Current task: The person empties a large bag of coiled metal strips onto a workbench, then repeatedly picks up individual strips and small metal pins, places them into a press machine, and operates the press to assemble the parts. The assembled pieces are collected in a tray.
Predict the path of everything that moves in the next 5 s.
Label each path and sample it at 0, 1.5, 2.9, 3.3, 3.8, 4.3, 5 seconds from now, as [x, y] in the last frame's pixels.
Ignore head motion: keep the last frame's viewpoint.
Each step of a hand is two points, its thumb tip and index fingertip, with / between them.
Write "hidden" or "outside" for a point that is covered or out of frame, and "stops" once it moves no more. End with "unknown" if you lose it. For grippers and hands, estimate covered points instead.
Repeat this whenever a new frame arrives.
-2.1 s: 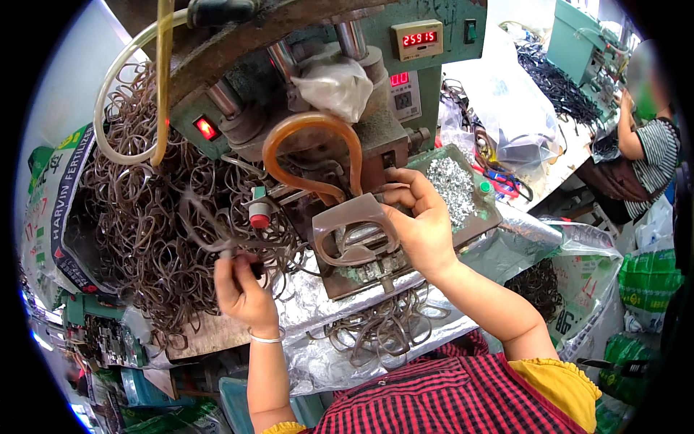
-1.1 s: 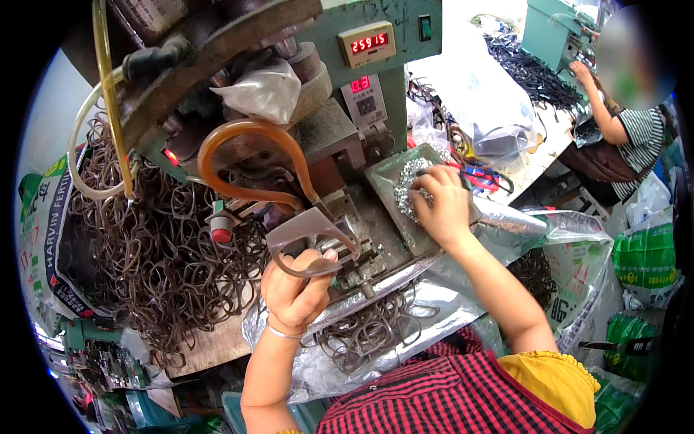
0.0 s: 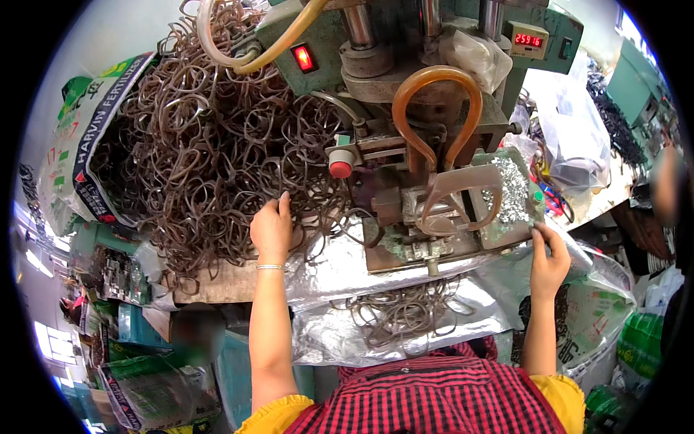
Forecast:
brown plastic eyeglass frame: hidden [434, 179] [450, 200] [450, 200] [454, 236] hidden hidden
brown plastic eyeglass frame: hidden hidden hidden [260, 164] [269, 187] [437, 185] [450, 197]
left hand: [283, 197]/[278, 209] [398, 229]/[415, 227] [276, 202]/[269, 198] [261, 190]/[256, 182] [257, 204]/[252, 197] [394, 234]/[413, 232] [411, 231]/[426, 230]
right hand: [538, 235]/[538, 228] [495, 200]/[503, 186] [516, 200]/[517, 193] [501, 220]/[500, 206] [432, 192]/[440, 158] [496, 200]/[503, 193] [490, 185]/[489, 173]

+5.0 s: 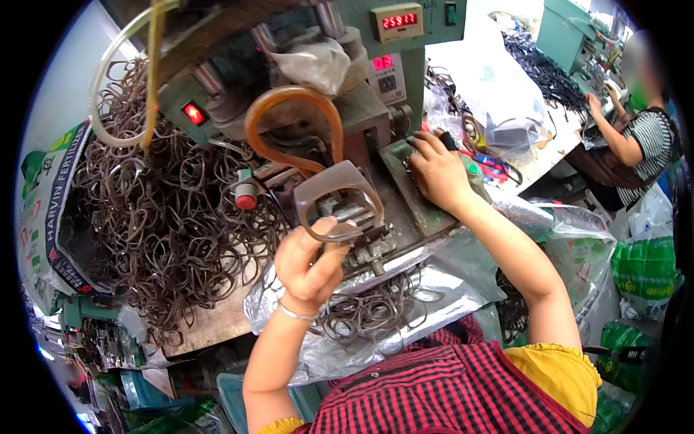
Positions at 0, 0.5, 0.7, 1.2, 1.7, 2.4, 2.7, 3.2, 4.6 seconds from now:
brown plastic eyeglass frame: [338, 203] [333, 203] [335, 203] [358, 210] [332, 206] [339, 210] [338, 210] [338, 210] hidden
left hand: [337, 240]/[347, 236] [331, 241]/[346, 235] [335, 243]/[349, 237] [344, 257]/[351, 245] [329, 247]/[338, 243] [329, 247]/[336, 250] [293, 284]/[291, 274] [230, 239]/[226, 232] [329, 236]/[345, 226]
right hand: [420, 173]/[416, 161] [444, 195]/[445, 193] [451, 163]/[453, 158] [433, 159]/[426, 150] [470, 237]/[470, 235] [441, 161]/[443, 154] [428, 170]/[430, 160] [462, 190]/[461, 182] [439, 184]/[444, 178]

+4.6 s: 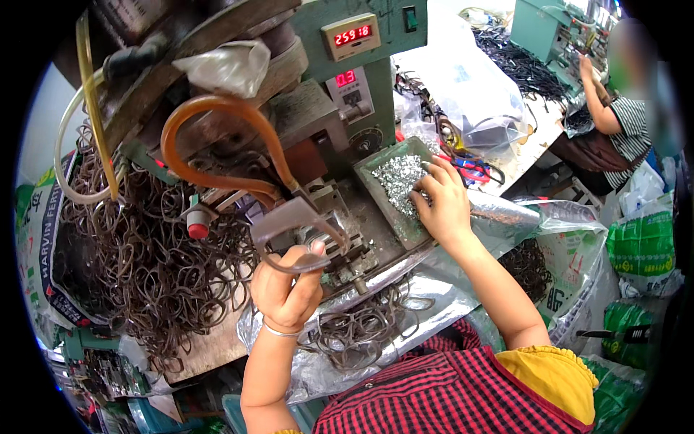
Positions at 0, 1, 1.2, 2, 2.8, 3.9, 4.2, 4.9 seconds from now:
brown plastic eyeglass frame: [298, 233] [334, 223] [334, 223] [313, 235] hidden hidden hidden hidden
brown plastic eyeglass frame: hidden hidden hidden [199, 249] [297, 239] [324, 231] [324, 231] [318, 259]
left hand: [309, 258]/[321, 249] [248, 278]/[254, 264] [238, 278]/[244, 265] [224, 277]/[213, 266] [308, 259]/[320, 254] [244, 288]/[241, 286] [250, 292]/[251, 280] [224, 282]/[227, 277]
right hand: [418, 192]/[424, 185] [402, 179]/[401, 172] [442, 194]/[441, 187] [337, 213]/[338, 181] [411, 183]/[417, 176] [390, 174]/[387, 168] [443, 200]/[445, 192] [325, 217]/[324, 178]

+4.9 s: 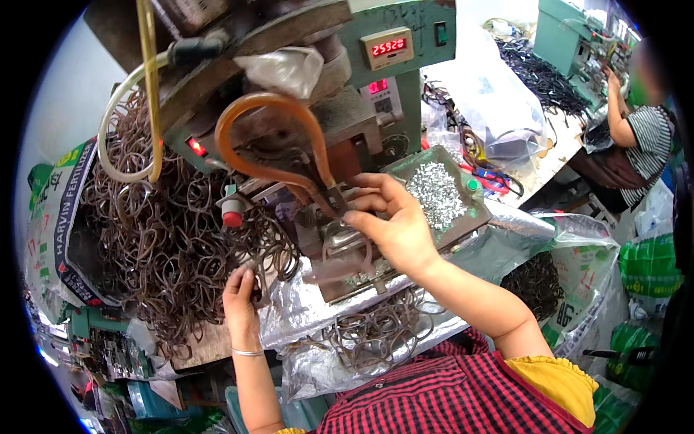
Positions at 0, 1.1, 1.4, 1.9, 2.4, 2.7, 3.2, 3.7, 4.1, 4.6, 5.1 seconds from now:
brown plastic eyeglass frame: [256, 271] [232, 258] [328, 218] [358, 221] [379, 218] [379, 218] [379, 218] [347, 236] hidden hidden hidden
left hand: [246, 272]/[249, 268] [279, 294]/[280, 276] [335, 247]/[352, 235] [348, 261]/[348, 249] [202, 239]/[200, 232] [205, 182]/[204, 177] [161, 166]/[162, 176] [188, 213]/[195, 225] [192, 251]/[188, 250] [235, 259]/[229, 261] [207, 251]/[199, 243]
right hand: [353, 215]/[354, 179] [443, 193]/[442, 188] [442, 187]/[444, 183] [416, 192]/[409, 181] [432, 183]/[430, 173] [446, 189]/[445, 181] [452, 207]/[445, 195] [362, 212]/[366, 179] [380, 233]/[373, 187] [440, 200]/[438, 178] [458, 204]/[454, 192]

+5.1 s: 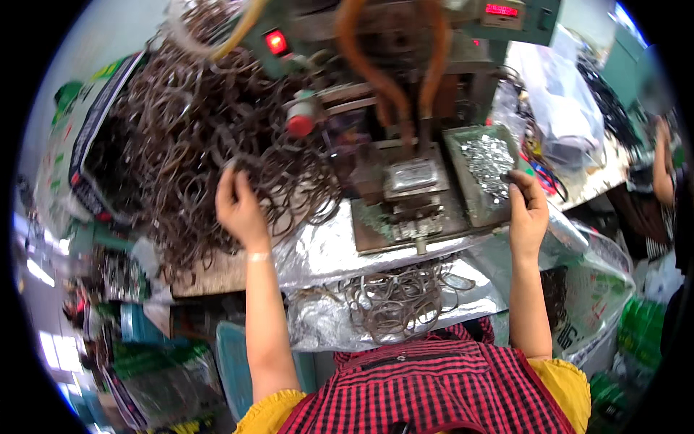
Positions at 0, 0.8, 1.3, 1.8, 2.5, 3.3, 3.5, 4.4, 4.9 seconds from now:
brown plastic eyeglass frame: [233, 154] [405, 168] [411, 170] [441, 174] [441, 174] hidden hidden hidden hidden
brown plastic eyeglass frame: hidden hidden hidden hidden [260, 183] [275, 152] [359, 162] [458, 170] [458, 170]
left hand: [240, 174]/[233, 165] [382, 206]/[401, 203] [388, 202]/[405, 205] [224, 236]/[222, 227] [254, 203]/[258, 196] [296, 181]/[290, 162] [368, 204]/[385, 191] [328, 212]/[321, 195] [308, 145]/[318, 127]
right hand: [512, 187]/[512, 175] [502, 163]/[505, 159] [479, 151]/[482, 149] [531, 170]/[529, 166] [532, 215]/[533, 205] [433, 194]/[433, 150] [477, 178]/[481, 161] [518, 173]/[518, 169] [499, 163]/[498, 156]

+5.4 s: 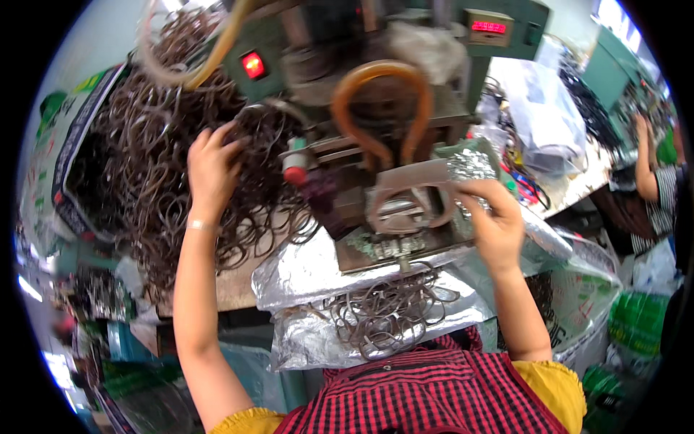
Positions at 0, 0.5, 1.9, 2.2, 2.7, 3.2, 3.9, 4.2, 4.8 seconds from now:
brown plastic eyeglass frame: hidden [211, 180] [249, 199] [261, 129] [382, 182] [375, 197] [412, 191] stops
black smartphone: [323, 204] [323, 204] [323, 204] [323, 204] [323, 204] [323, 204] [323, 204] [322, 206] [318, 186]
left hand: [236, 156]/[243, 139] [217, 213]/[209, 194] [259, 219]/[222, 182] [266, 171]/[244, 139] [365, 222]/[384, 216] [365, 221]/[382, 222] [281, 208]/[289, 212] [284, 193]/[295, 200] [308, 167]/[307, 169]
right hand: [463, 198]/[461, 189] [399, 185]/[407, 148] [426, 170]/[423, 162] [393, 190]/[402, 159] [459, 180]/[465, 146] [506, 173]/[510, 160] [438, 219]/[433, 209] [436, 220]/[433, 213] [453, 184]/[451, 178]

